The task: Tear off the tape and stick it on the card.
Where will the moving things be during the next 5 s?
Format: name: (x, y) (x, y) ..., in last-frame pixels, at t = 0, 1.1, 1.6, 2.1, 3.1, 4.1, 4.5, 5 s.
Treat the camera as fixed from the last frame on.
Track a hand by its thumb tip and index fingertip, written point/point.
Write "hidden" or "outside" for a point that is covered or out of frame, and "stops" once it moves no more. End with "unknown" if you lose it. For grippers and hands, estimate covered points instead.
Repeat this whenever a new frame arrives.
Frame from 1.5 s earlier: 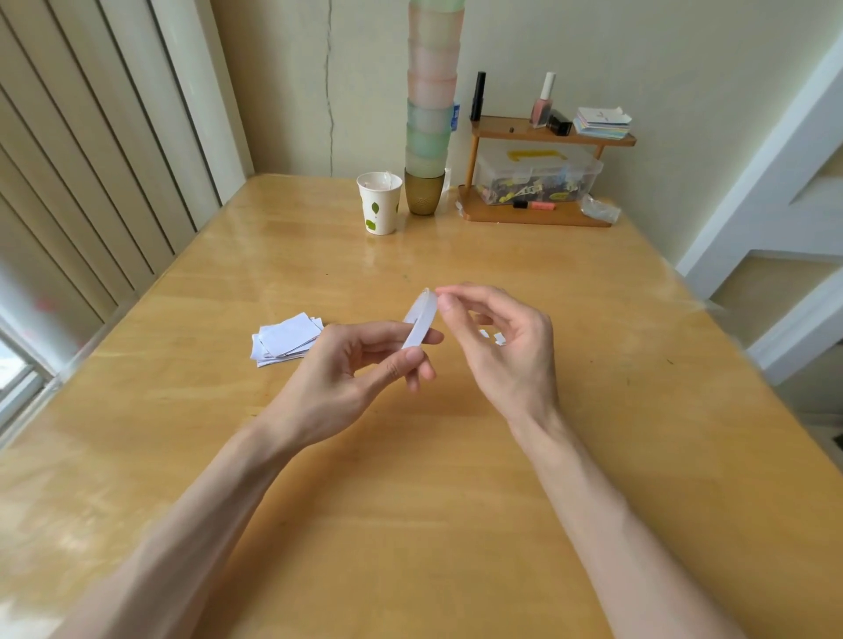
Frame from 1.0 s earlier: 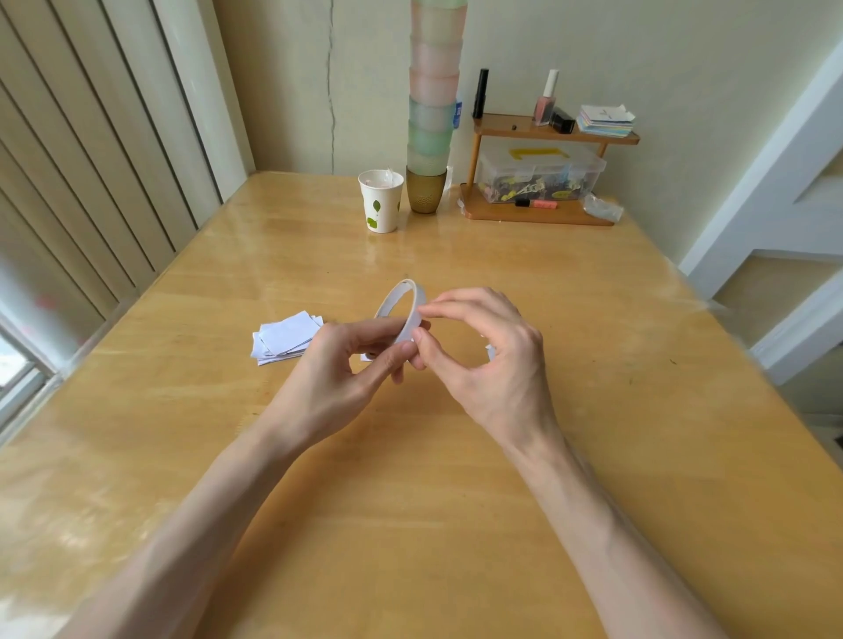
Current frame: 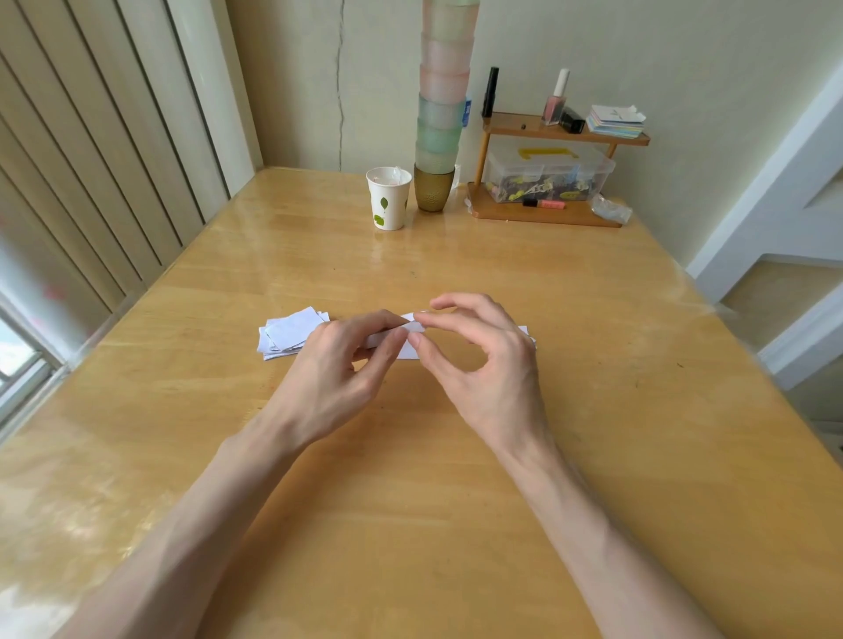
white tape roll: (393, 335) (409, 345) (420, 370) (359, 328) (338, 313) stops
small white piece of tape: hidden (422, 298) (432, 292) (430, 312) (399, 299) (397, 307) stops
left hand: (402, 326)/(413, 343) (402, 314)/(408, 354) (414, 321)/(418, 376) (397, 303)/(420, 270) (400, 310)/(396, 322) (396, 320)/(395, 334) (405, 306)/(399, 326) (402, 314)/(400, 329)
right hand: (415, 335)/(420, 320) (422, 331)/(426, 297) (427, 325)/(433, 288) (436, 318)/(431, 318) (431, 339)/(405, 302) (431, 340)/(402, 312) (440, 334)/(408, 307) (439, 336)/(406, 310)

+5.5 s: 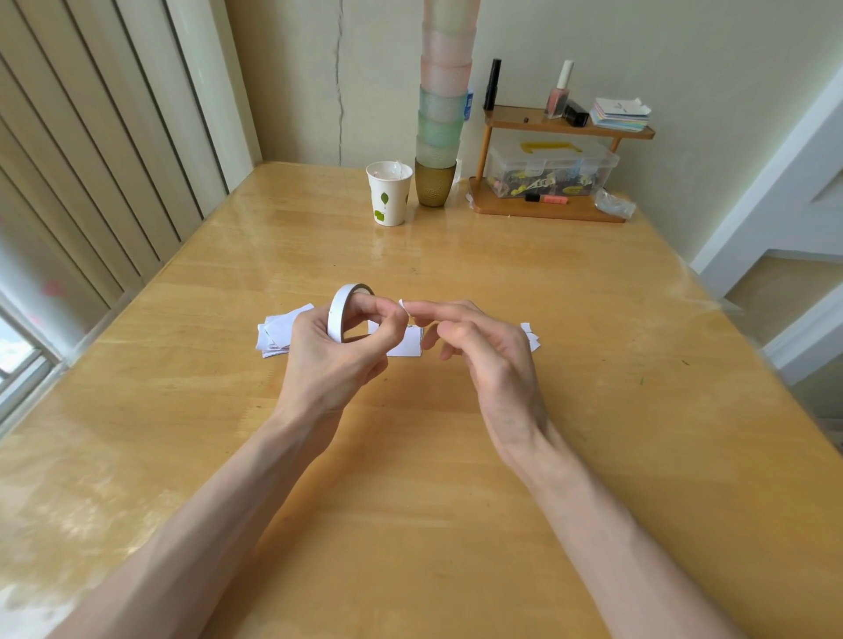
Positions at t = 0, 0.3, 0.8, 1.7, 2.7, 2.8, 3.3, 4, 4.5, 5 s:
small white piece of tape: (402, 304) (414, 305) (425, 315) (438, 317) (417, 306) (413, 306) (406, 297) stops
left hand: (399, 313)/(400, 329) (407, 312)/(400, 327) (410, 303)/(396, 326) (420, 313)/(411, 336) (409, 310)/(398, 314) (409, 310)/(391, 318) (406, 305)/(398, 312) (399, 303)/(400, 310) stops
right hand: (449, 328)/(407, 312) (459, 320)/(416, 308) (433, 321)/(428, 323) (446, 324)/(438, 324) (445, 334)/(417, 311) (446, 334)/(414, 309) (444, 337)/(410, 302) stops

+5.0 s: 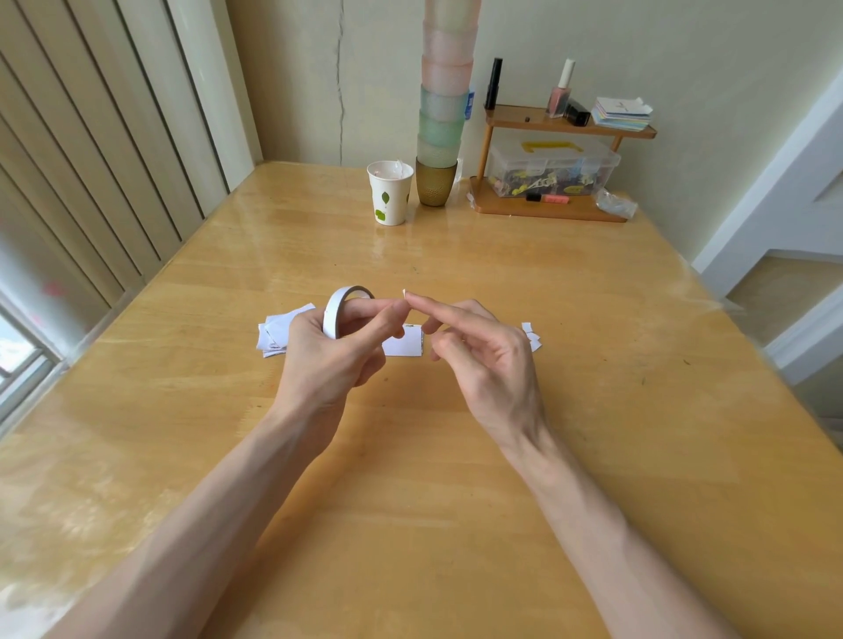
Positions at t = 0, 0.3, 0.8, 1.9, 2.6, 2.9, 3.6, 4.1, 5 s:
small white piece of tape: (404, 294) (404, 298) (408, 297) (426, 313) (425, 311) (418, 305) (412, 307) (404, 303) (408, 300)
left hand: (398, 300)/(406, 313) (402, 305)/(404, 317) (405, 306)/(406, 313) (408, 307)/(409, 313) (413, 316)/(409, 315) (418, 320)/(408, 321) (414, 314)/(401, 322) (397, 310)/(401, 322) (404, 306)/(404, 316)
right hand: (441, 338)/(411, 298) (441, 337)/(409, 303) (446, 334)/(413, 303) (432, 321)/(431, 322) (443, 335)/(423, 317) (455, 337)/(419, 313) (439, 332)/(414, 310) (432, 342)/(409, 307) (439, 340)/(413, 306)

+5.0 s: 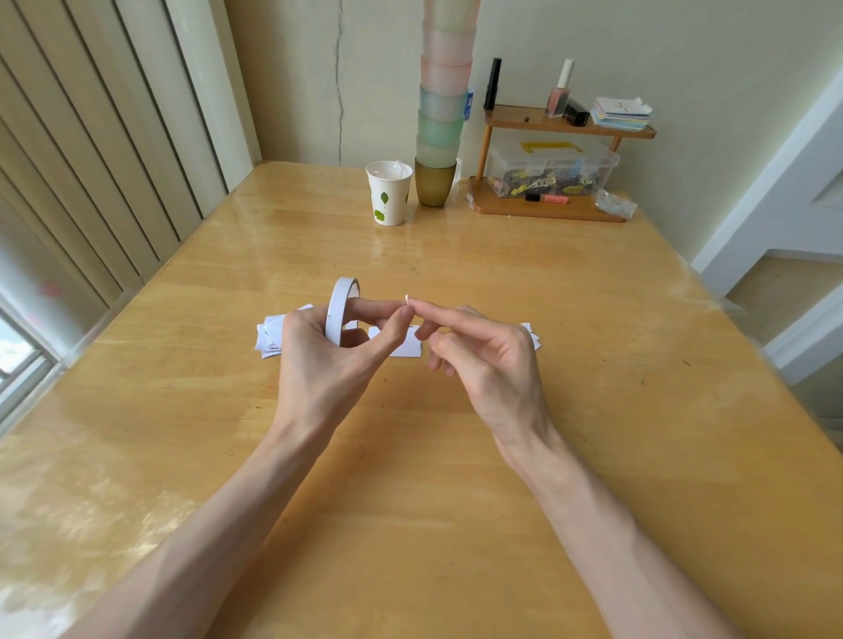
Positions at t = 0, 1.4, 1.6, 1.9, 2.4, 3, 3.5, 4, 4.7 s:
small white piece of tape: (407, 300) (408, 304) (421, 303) (414, 302) (400, 301) (409, 307) (422, 309) stops
left hand: (403, 307)/(403, 317) (409, 319)/(407, 332) (411, 321)/(412, 333) (416, 312)/(415, 325) (406, 313)/(405, 327) (408, 318)/(408, 334) (413, 312)/(413, 328) (413, 301)/(407, 328) (418, 313)/(406, 319)
right hand: (438, 341)/(412, 306) (442, 335)/(411, 311) (446, 326)/(419, 306) (437, 332)/(415, 306) (426, 342)/(406, 303) (437, 329)/(412, 314) (438, 326)/(417, 314) (430, 323)/(426, 320) (435, 331)/(424, 320)

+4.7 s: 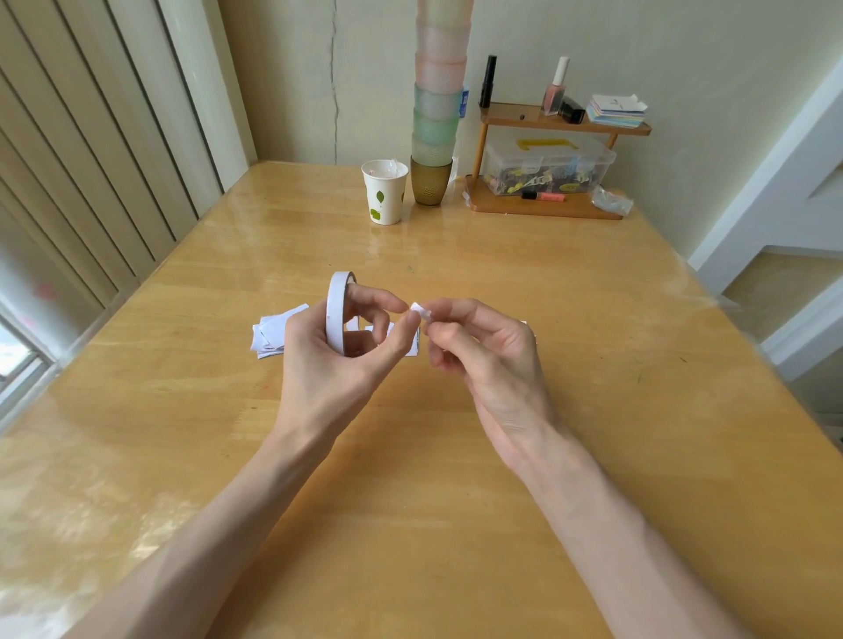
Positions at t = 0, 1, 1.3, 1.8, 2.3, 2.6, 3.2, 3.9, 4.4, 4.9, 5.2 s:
small white piece of tape: (420, 310) (401, 298) (402, 296) (402, 296) (400, 301) (400, 297) (398, 303) (405, 304) (403, 303) stops
left hand: (413, 311)/(401, 318) (402, 306)/(405, 313) (405, 305)/(407, 312) (403, 303)/(406, 312) (399, 311)/(399, 324) (401, 307)/(406, 319) (399, 311)/(399, 326) (405, 312)/(399, 319) (402, 312)/(396, 318) (403, 315)/(394, 323) (399, 321)/(391, 333)
right hand: (430, 330)/(418, 319) (424, 338)/(408, 302) (426, 336)/(409, 299) (425, 337)/(409, 300) (424, 335)/(405, 303) (426, 336)/(408, 301) (426, 337)/(404, 304) (429, 334)/(412, 306) (425, 339)/(406, 305) (422, 342)/(403, 306) (418, 339)/(400, 312)

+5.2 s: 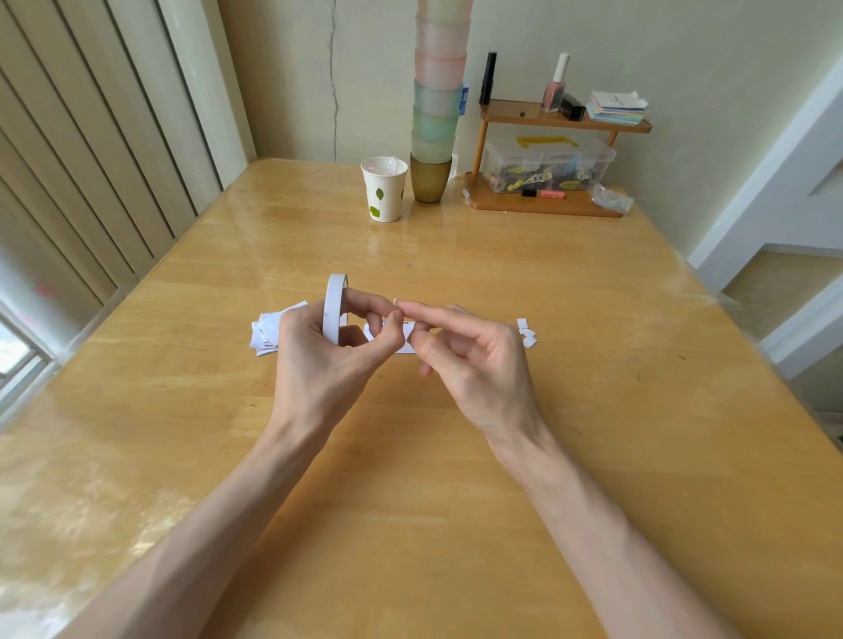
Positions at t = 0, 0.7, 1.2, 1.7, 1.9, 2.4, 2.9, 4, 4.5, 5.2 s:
white tape roll: (333, 308) (339, 305) (338, 306) (339, 310) (340, 311) (338, 311) (339, 311) (349, 316) stops
small white piece of tape: (396, 303) (406, 304) (407, 304) (410, 300) (410, 300) (407, 300) (402, 306) (425, 316) (426, 314) (438, 325)
left hand: (398, 318)/(390, 329) (405, 315)/(404, 326) (405, 316)/(406, 329) (408, 309)/(410, 323) (405, 302)/(408, 321) (407, 304)/(408, 319) (400, 313)/(401, 329) (410, 309)/(419, 319) (413, 319)/(417, 327) (415, 317)/(419, 327)
right hand: (417, 336)/(399, 309) (434, 323)/(405, 318) (434, 320)/(404, 316) (425, 321)/(414, 302) (429, 325)/(418, 303) (430, 329)/(416, 304) (425, 334)/(409, 309) (436, 322)/(427, 324) (429, 312)/(428, 321) (445, 325)/(442, 330)

